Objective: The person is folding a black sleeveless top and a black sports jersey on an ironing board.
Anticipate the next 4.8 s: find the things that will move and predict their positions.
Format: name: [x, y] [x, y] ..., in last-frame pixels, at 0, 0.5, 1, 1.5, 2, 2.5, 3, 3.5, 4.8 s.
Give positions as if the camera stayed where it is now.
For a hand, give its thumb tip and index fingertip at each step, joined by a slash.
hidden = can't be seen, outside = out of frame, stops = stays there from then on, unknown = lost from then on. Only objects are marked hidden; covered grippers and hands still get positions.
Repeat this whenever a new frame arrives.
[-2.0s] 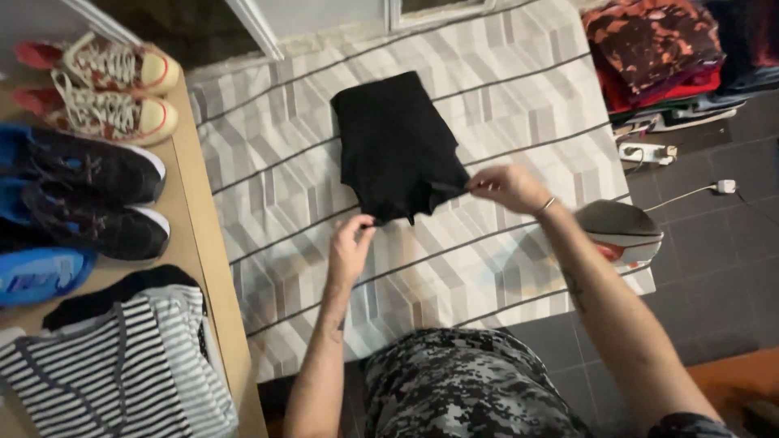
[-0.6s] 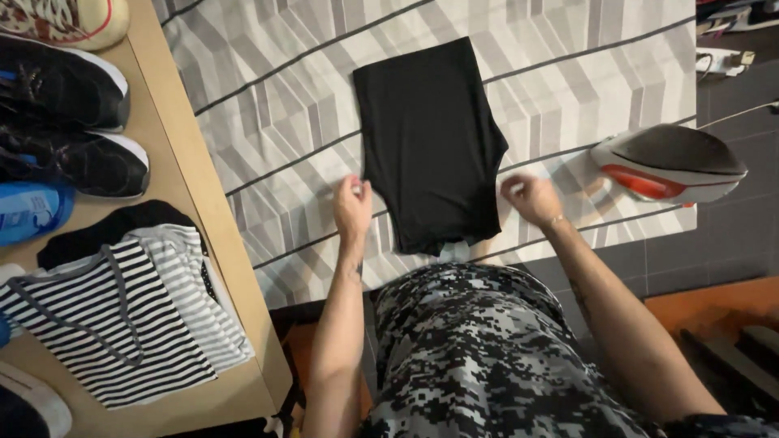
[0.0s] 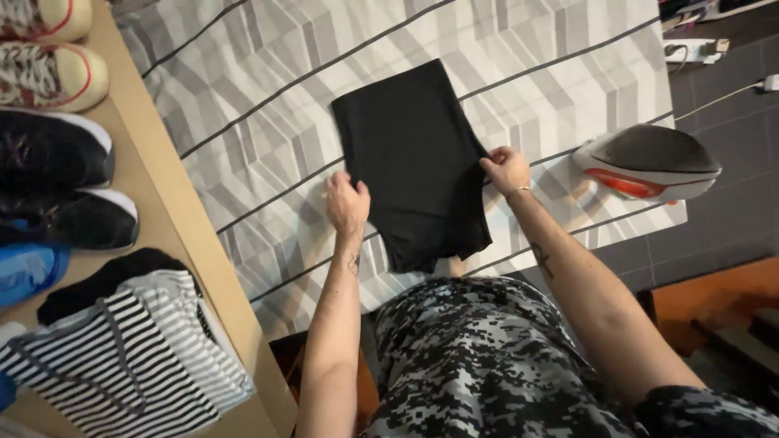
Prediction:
black sleeveless top: [411, 167] [421, 181] [422, 172] [423, 167] [419, 171] [422, 165] [427, 163] [401, 148] [403, 161]
left hand: [361, 182]/[351, 179] [435, 79]/[431, 64] [434, 74]/[432, 72] [446, 68]/[419, 68] [425, 74]/[425, 69] [433, 81]/[438, 60] [449, 68]/[448, 49] [366, 173]/[354, 164] [312, 98]/[322, 98]
right hand: [480, 161]/[489, 156] [475, 167]/[483, 163] [475, 164]/[480, 161] [478, 165]/[484, 163] [479, 160]/[486, 162] [479, 161]/[488, 157] [487, 157]/[493, 157] [416, 161]/[416, 126] [385, 264]/[359, 240]

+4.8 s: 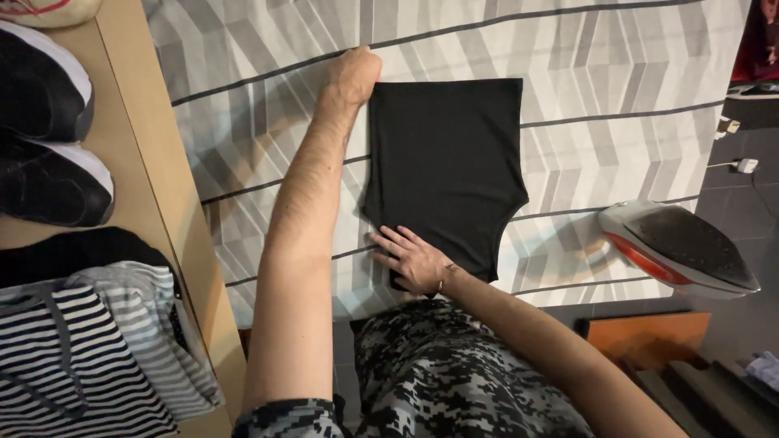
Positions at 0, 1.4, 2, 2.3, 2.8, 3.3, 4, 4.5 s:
black sleeveless top: [446, 183] [447, 186] [449, 167] [447, 181] [450, 186] [448, 173] [447, 173] [440, 169]
left hand: [358, 78]/[368, 80] [424, 138]/[411, 103] [440, 199]/[434, 167] [406, 210]/[395, 180] [403, 229]/[394, 200] [513, 187]/[528, 190] [500, 190]/[504, 194] [487, 196]/[499, 194]
right hand: [396, 283]/[374, 253] [449, 140]/[470, 99] [440, 207]/[456, 167] [467, 228]/[485, 191] [481, 292]/[492, 263] [492, 280]/[505, 278] [488, 286]/[502, 273] [481, 290]/[485, 275]

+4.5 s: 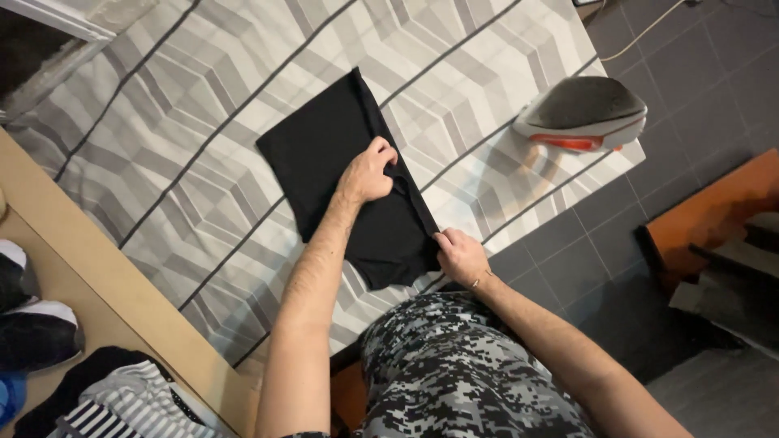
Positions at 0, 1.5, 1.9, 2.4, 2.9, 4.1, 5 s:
black sleeveless top: [335, 173] [340, 182] [352, 177] [344, 184] [347, 192] [367, 183] [364, 183]
left hand: [384, 172]/[391, 165] [383, 178]/[370, 176] [363, 181]/[336, 183] [299, 227]/[278, 229] [282, 175]/[268, 175] [312, 140]/[312, 141] [316, 137]/[335, 117]
right hand: [442, 252]/[436, 238] [446, 250]/[439, 229] [435, 249]/[430, 229] [420, 271]/[417, 253] [370, 290]/[365, 281] [384, 277]/[387, 271] [380, 277]/[385, 273]

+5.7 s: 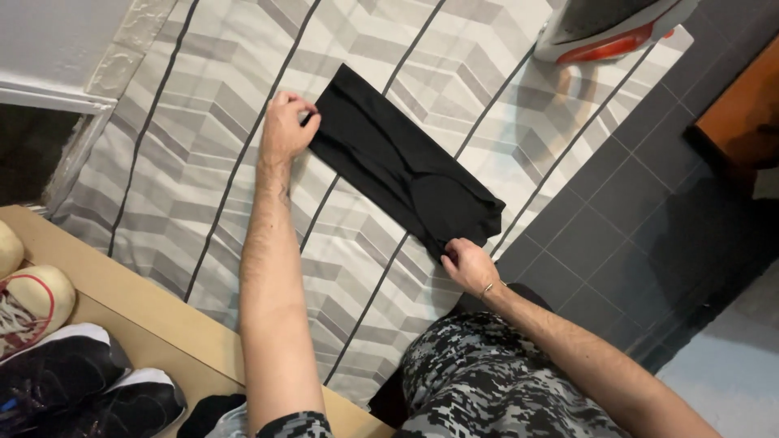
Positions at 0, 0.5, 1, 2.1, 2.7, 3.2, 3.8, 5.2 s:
black sleeveless top: [399, 168] [400, 162] [393, 157] [392, 157] [394, 159] [397, 160] [411, 161] [411, 150]
left hand: [315, 117]/[311, 105] [329, 125]/[331, 125] [318, 107]/[307, 110] [311, 124]/[288, 123] [414, 225]/[400, 225] [442, 245]/[426, 248] [455, 242]/[436, 254] [376, 87]/[365, 91]
right hand: [443, 259]/[447, 251] [443, 254]/[449, 256] [411, 181]/[417, 186] [418, 232]/[432, 221] [443, 272]/[444, 252] [502, 347]/[482, 333] [696, 302]/[701, 298] [433, 153]/[417, 144]

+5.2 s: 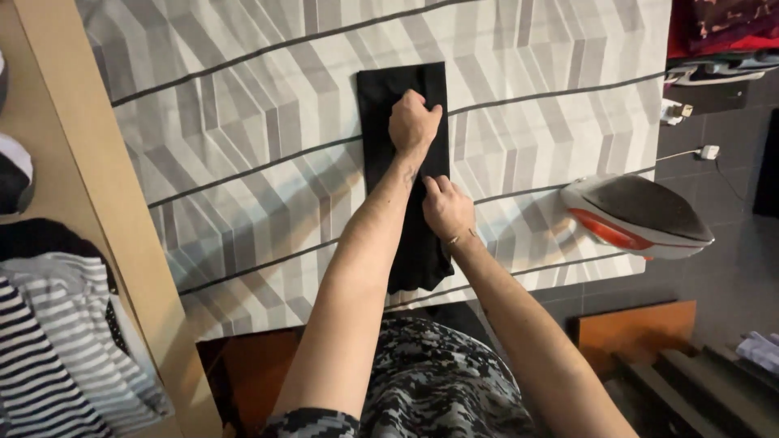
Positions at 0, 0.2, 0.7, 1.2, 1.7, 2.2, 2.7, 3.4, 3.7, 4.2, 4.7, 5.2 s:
black sleeveless top: [416, 180] [416, 181] [407, 178] [407, 177] [411, 174] [414, 176] [401, 175] [406, 187] [407, 190] [409, 183] [409, 179] [408, 172]
left hand: [434, 109]/[423, 103] [436, 103]/[432, 103] [410, 82]/[416, 74] [405, 80]/[401, 71] [418, 109]/[420, 99] [432, 159]/[430, 123] [424, 238]/[435, 208] [393, 278]/[394, 266] [403, 253]/[400, 242] [419, 83]/[410, 71] [427, 74]/[417, 67] [434, 67]/[421, 64]
right hand: [431, 197]/[426, 180] [430, 198]/[428, 186] [434, 196]/[428, 194] [433, 198]/[425, 187] [421, 216]/[418, 192] [440, 280]/[447, 239] [446, 292]/[440, 253] [455, 279]/[443, 269] [452, 252]/[452, 239] [442, 227]/[451, 211] [450, 197]/[453, 195] [412, 226]/[416, 192]

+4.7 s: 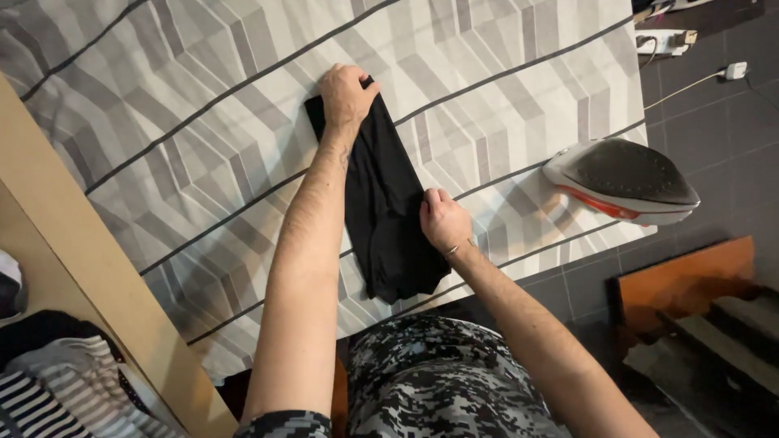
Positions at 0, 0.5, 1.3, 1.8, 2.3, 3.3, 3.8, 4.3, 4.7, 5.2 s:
black sleeveless top: [383, 192] [377, 188] [373, 191] [384, 192] [374, 195] [365, 139] [356, 130] [358, 133] [356, 128] [393, 204]
left hand: [378, 85]/[367, 80] [380, 79]/[366, 80] [396, 131]/[392, 108] [393, 218]/[384, 188] [385, 305]/[388, 290] [323, 129]/[307, 119] [317, 161]/[306, 160] [349, 190]/[346, 196] [344, 182]/[332, 185] [337, 211]/[339, 198]
right hand: [425, 203]/[428, 200] [393, 240]/[389, 206] [388, 249]/[390, 204] [453, 265]/[448, 253] [450, 282]/[437, 272] [389, 98]/[389, 85] [415, 125]/[425, 124] [408, 171]/[415, 174] [403, 164]/[416, 155] [437, 199]/[432, 189]

